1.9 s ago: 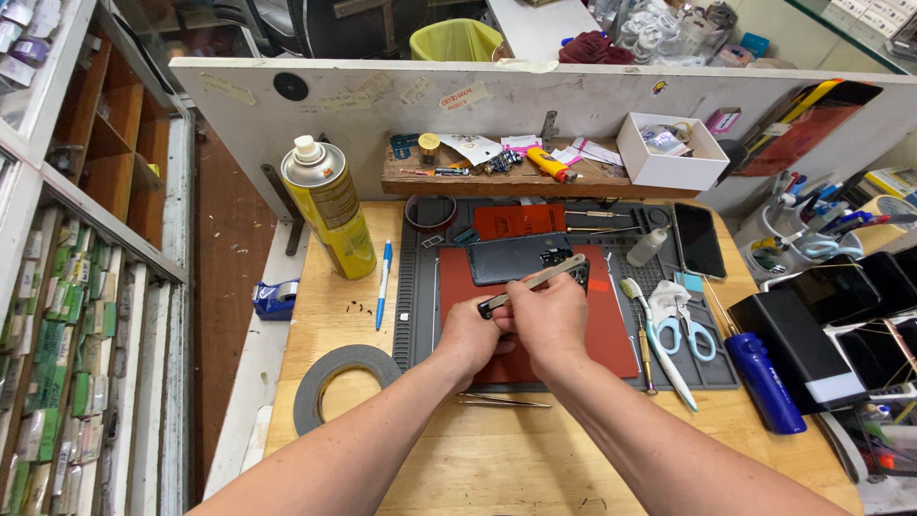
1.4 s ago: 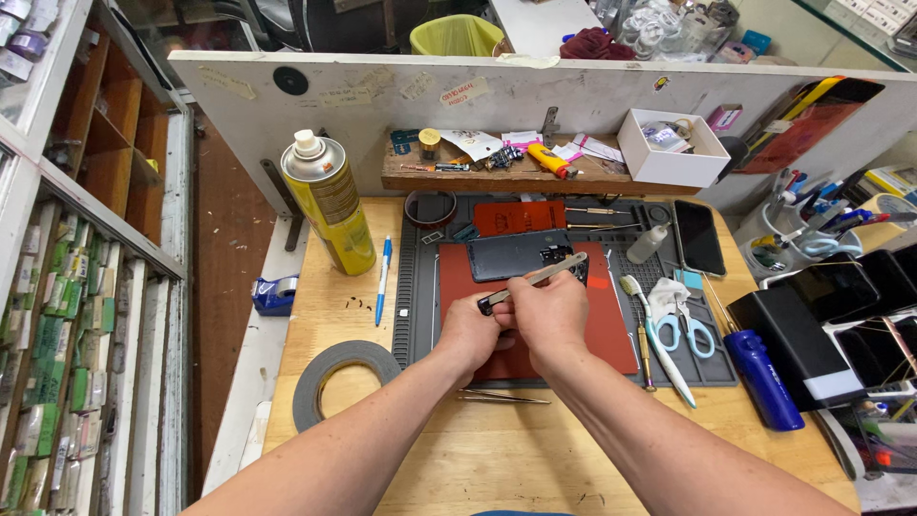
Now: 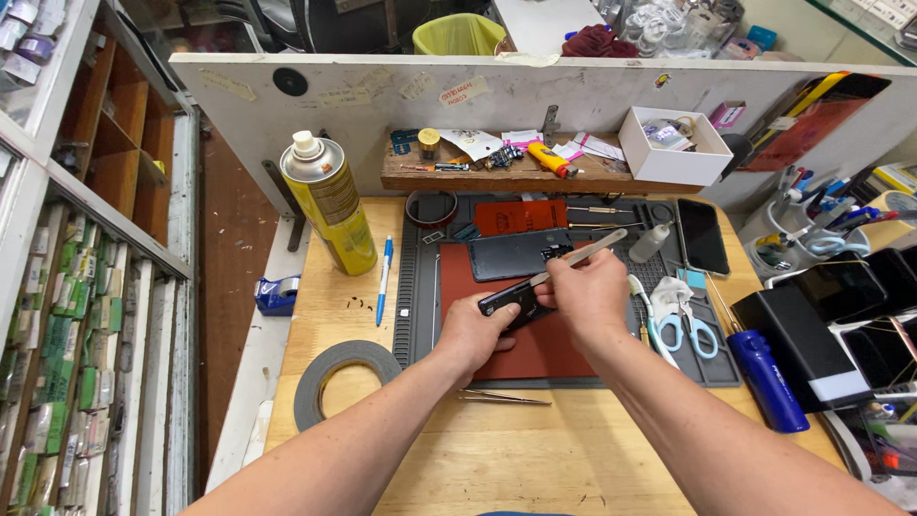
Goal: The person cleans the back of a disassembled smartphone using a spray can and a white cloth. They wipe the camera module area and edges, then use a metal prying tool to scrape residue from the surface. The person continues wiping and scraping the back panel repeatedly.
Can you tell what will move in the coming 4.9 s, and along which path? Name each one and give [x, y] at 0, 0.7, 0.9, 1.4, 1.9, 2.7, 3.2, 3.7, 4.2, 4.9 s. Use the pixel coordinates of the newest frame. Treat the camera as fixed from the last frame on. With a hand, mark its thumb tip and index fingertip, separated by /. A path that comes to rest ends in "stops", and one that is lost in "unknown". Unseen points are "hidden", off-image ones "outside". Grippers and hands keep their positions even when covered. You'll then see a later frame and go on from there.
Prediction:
opened black smartphone body: [526, 298] [520, 300] [519, 301] [525, 298] [531, 288] [533, 289] [530, 322] [536, 320] [536, 320] [550, 319]
flat metal prying tool: [579, 255] [570, 257] [568, 260] [575, 258] [535, 272] [547, 274] [601, 284] [564, 299] [628, 285] [665, 295]
left hand: [515, 306]/[515, 308] [515, 307]/[516, 308] [515, 306]/[515, 308] [514, 308]/[515, 309] [503, 311]/[514, 315] [510, 308]/[515, 312] [504, 325]/[489, 312] [509, 308]/[511, 325] [298, 317]/[269, 283] [528, 358]/[499, 308]
right hand: [546, 263]/[550, 265] [547, 264]/[552, 265] [544, 263]/[550, 264] [540, 266]/[545, 265] [515, 277]/[521, 276] [520, 277]/[523, 278] [577, 282]/[577, 288] [537, 301]/[532, 306] [603, 279]/[596, 284] [638, 289]/[638, 294]

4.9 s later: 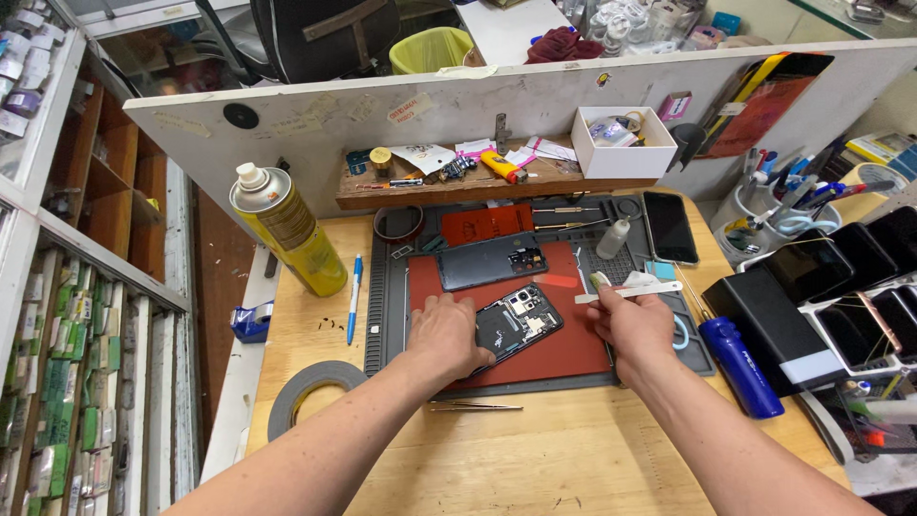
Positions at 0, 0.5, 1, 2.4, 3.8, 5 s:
opened black smartphone body: [509, 325] [511, 331] [500, 316] [492, 306] stops
flat metal prying tool: [629, 291] [623, 289] [592, 281] [587, 270] [570, 273] [573, 271]
left hand: [494, 366]/[465, 318] [489, 325]/[489, 332] [471, 312]/[476, 321] [459, 304]/[463, 312] stops
right hand: [603, 288]/[604, 293] [602, 288]/[598, 292] [575, 281]/[570, 285] [569, 272]/[566, 277] [547, 278]/[544, 279] [553, 277]/[549, 279]

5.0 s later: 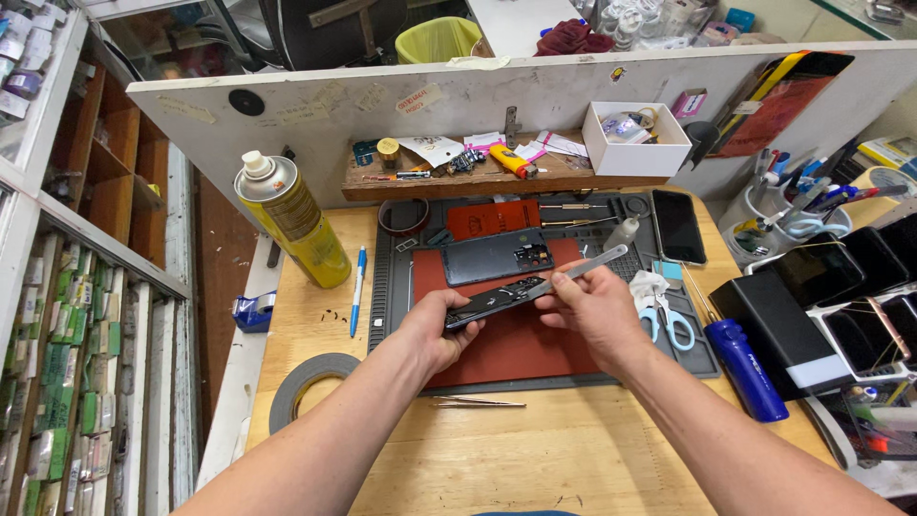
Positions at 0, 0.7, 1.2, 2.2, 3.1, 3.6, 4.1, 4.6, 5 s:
opened black smartphone body: [496, 300] [496, 302] [487, 305] [490, 303] [480, 315] [479, 314] [479, 314] [508, 312] [505, 319]
flat metal prying tool: [580, 269] [571, 276] [510, 285] [513, 290] [524, 288] [501, 286] [627, 304] [648, 317] [641, 314]
left hand: [463, 298]/[467, 306] [463, 298]/[467, 306] [461, 297]/[464, 304] [462, 298]/[467, 304] [452, 329]/[434, 316] [437, 316]/[444, 334] [405, 321]/[400, 290] [492, 336]/[472, 291] [505, 363]/[468, 303]
right hand: [559, 275]/[555, 277] [543, 281]/[539, 283] [489, 293]/[487, 297] [483, 299]/[478, 302] [502, 293]/[500, 297] [492, 287]/[490, 295] [609, 307]/[614, 301] [629, 317]/[626, 320] [625, 317]/[622, 320]

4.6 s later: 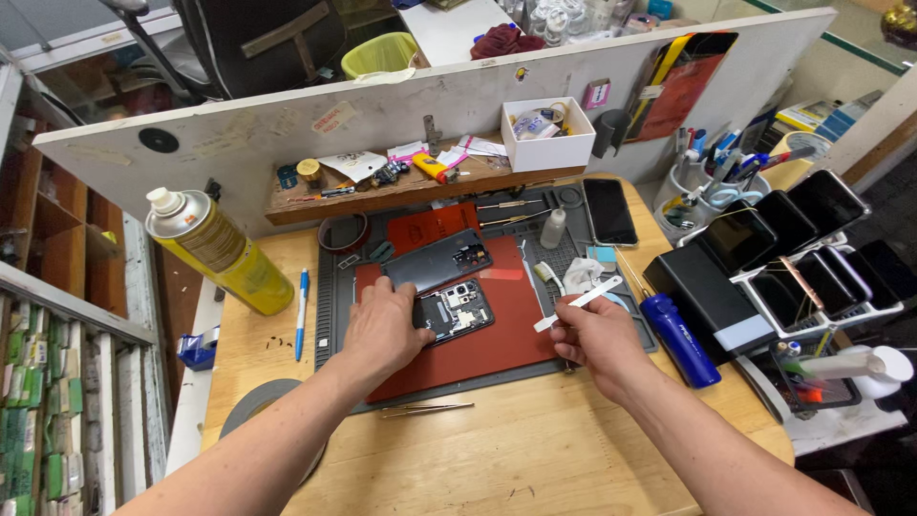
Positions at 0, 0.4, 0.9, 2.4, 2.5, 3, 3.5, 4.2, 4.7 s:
flat metal prying tool: [579, 302] [573, 301] [523, 306] [479, 264] [479, 264] [476, 266] [454, 283] [457, 280] [444, 287]
left hand: [431, 339]/[409, 298] [445, 364]/[406, 310] [444, 330]/[449, 323] [426, 320]/[436, 313] [426, 321]/[436, 314] [427, 323]/[434, 315] [425, 327]/[436, 315] [424, 323]/[432, 322] [422, 326]/[431, 323]
right hand: [562, 305]/[560, 308] [558, 305]/[556, 309] [511, 314]/[506, 316] [458, 272]/[469, 266] [459, 270]/[470, 265] [448, 275]/[454, 274] [438, 286]/[448, 283] [432, 288]/[443, 283] [428, 287]/[439, 284]

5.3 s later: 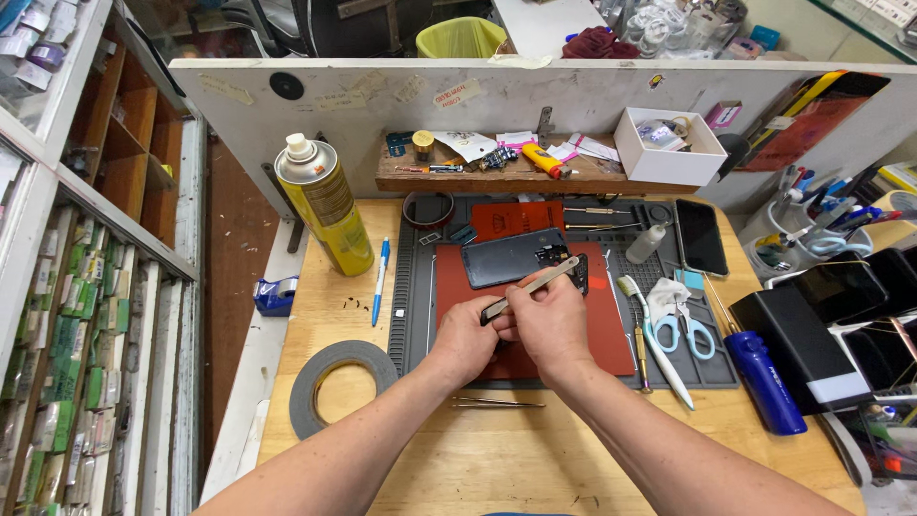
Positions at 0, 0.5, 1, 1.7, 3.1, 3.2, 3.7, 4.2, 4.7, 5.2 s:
opened black smartphone body: [530, 297] [523, 306] [523, 310] [526, 298] [523, 310] [526, 309] [531, 303] [525, 300] [498, 303] [424, 276]
flat metal prying tool: [534, 285] [557, 274] [560, 276] [543, 282] [548, 270] [580, 256] [618, 239] [578, 337] stops
small white cloth: [668, 297] [668, 297] [668, 297] [668, 297] [668, 297] [668, 297] [668, 297] [675, 285] [626, 255] [318, 132]
left hand: [502, 319]/[514, 323] [511, 318]/[512, 317] [508, 316]/[510, 317] [502, 320]/[511, 320] [513, 315]/[513, 317] [513, 317]/[512, 316] [510, 314]/[511, 314] [498, 305]/[503, 306] [470, 305]/[476, 309] [389, 279]/[401, 283]
right hand: [516, 285]/[524, 283] [534, 274]/[545, 271] [538, 274]/[548, 273] [519, 284]/[527, 284] [527, 277]/[536, 274] [554, 256]/[562, 253] [591, 241]/[602, 238] [640, 286]/[655, 282] [630, 259]/[631, 263] [337, 142]/[333, 134]

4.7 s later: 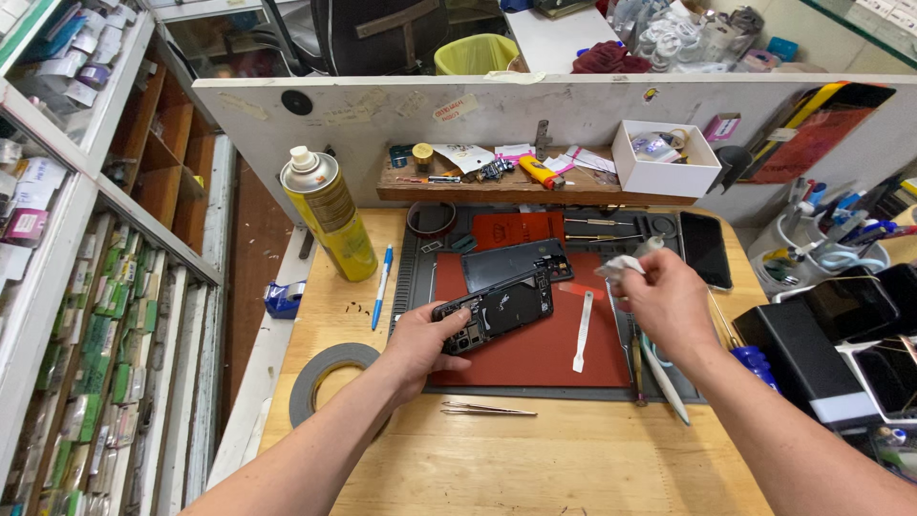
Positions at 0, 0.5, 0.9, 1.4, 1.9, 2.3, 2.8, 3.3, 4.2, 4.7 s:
opened black smartphone body: [494, 311] [420, 283] [406, 283] [416, 294] [496, 308] [532, 324] [523, 328] [525, 329] [527, 329] [534, 323]
small white cloth: [620, 267] [306, 147] [237, 157] [239, 157] [416, 203] [467, 310] [489, 307] [514, 304] [510, 306] [465, 316]
left hand: [466, 312]/[473, 316] [386, 285]/[398, 289] [376, 280]/[388, 283] [390, 287]/[402, 293] [466, 305]/[476, 308] [499, 327]/[507, 331] stops
right hand: [628, 271]/[630, 275] [337, 155]/[334, 148] [285, 158]/[277, 148] [287, 160]/[280, 148] [441, 206]/[444, 201] [482, 312]/[484, 305] [502, 310]/[508, 305] [525, 309]/[532, 308] [522, 311]/[526, 307] [481, 316]/[481, 311]

